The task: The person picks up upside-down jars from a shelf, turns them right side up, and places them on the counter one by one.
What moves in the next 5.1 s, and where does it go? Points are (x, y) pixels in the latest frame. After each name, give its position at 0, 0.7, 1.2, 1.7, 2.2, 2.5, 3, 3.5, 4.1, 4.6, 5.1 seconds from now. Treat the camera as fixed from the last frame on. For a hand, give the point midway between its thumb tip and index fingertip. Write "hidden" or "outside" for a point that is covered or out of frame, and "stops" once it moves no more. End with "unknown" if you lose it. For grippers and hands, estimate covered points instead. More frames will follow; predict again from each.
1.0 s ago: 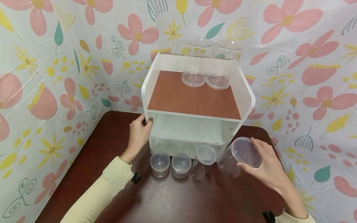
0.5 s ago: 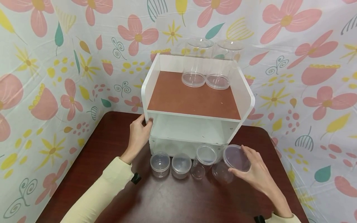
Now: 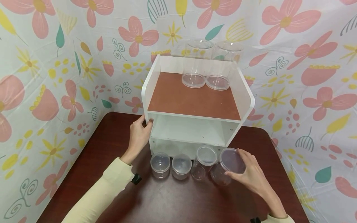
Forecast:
right hand: (238, 162) (235, 164) (234, 164) (242, 156) (263, 134) (275, 116) (277, 86) (262, 63) (247, 50) (235, 52) (231, 51)

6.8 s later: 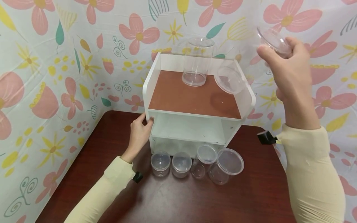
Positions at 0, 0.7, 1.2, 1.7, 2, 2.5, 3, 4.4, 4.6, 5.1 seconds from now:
large clear plastic jar with lid: (251, 62) (258, 84) (257, 106) (259, 124) (257, 132) (246, 144) (232, 147) (208, 152) (206, 152) (203, 153)
left hand: (158, 117) (158, 116) (158, 117) (158, 116) (158, 116) (158, 114) (157, 115) (187, 155) (189, 157) (192, 156)
right hand: (276, 44) (288, 73) (288, 95) (290, 115) (288, 125) (274, 138) (261, 142) (237, 145) (234, 146) (231, 147)

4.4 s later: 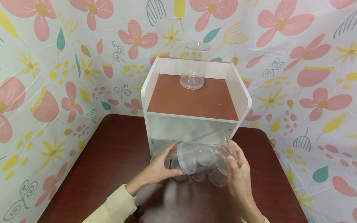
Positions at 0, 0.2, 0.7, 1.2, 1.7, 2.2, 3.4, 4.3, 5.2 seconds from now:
large clear plastic jar with lid: (206, 153) (203, 153) (201, 154) (196, 152) (183, 149) (172, 143) (142, 138) (130, 138) (135, 136)
left hand: (185, 157) (187, 158) (190, 158) (186, 156) (172, 150) (158, 144) (123, 133) (120, 127) (132, 126)
right hand: (234, 146) (231, 147) (228, 148) (226, 149) (239, 140) (243, 129) (236, 128) stops

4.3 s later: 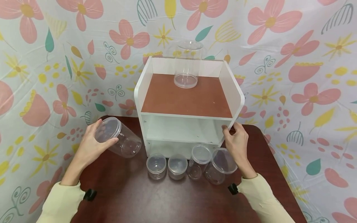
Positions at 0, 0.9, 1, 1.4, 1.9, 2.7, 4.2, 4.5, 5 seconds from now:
large clear plastic jar with lid: (119, 138) (128, 137) (129, 137) (130, 140) (130, 141) (124, 138) stops
left hand: (114, 128) (126, 127) (127, 128) (130, 130) (131, 131) (126, 123) (173, 55) (182, 57) (187, 54)

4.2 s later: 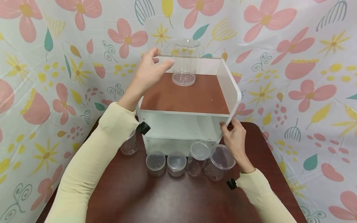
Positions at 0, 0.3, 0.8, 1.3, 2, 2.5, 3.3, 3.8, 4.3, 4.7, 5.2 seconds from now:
large clear plastic jar with lid: (186, 63) (186, 63) (186, 63) (185, 63) (185, 64) (187, 59) (169, 65) (165, 73) (167, 85) (166, 96) (166, 107)
left hand: (171, 53) (179, 55) (184, 52) (189, 46) (188, 45) (188, 39) (166, 44) (159, 55) (160, 66) (158, 79) (159, 89)

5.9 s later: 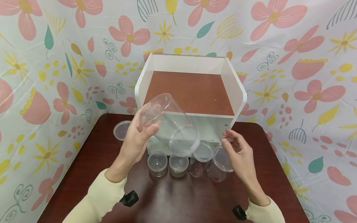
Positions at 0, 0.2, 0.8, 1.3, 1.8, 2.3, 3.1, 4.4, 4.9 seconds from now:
large clear plastic jar with lid: (171, 125) (173, 129) (178, 135) (180, 139) (185, 140) (196, 144) (225, 144) (266, 135) (266, 130)
left hand: (161, 112) (162, 118) (167, 124) (167, 127) (165, 131) (152, 128) (151, 119) stops
right hand: (230, 135) (222, 141) (203, 151) (199, 153) (206, 151) (220, 148) (252, 140) (296, 129) (291, 123)

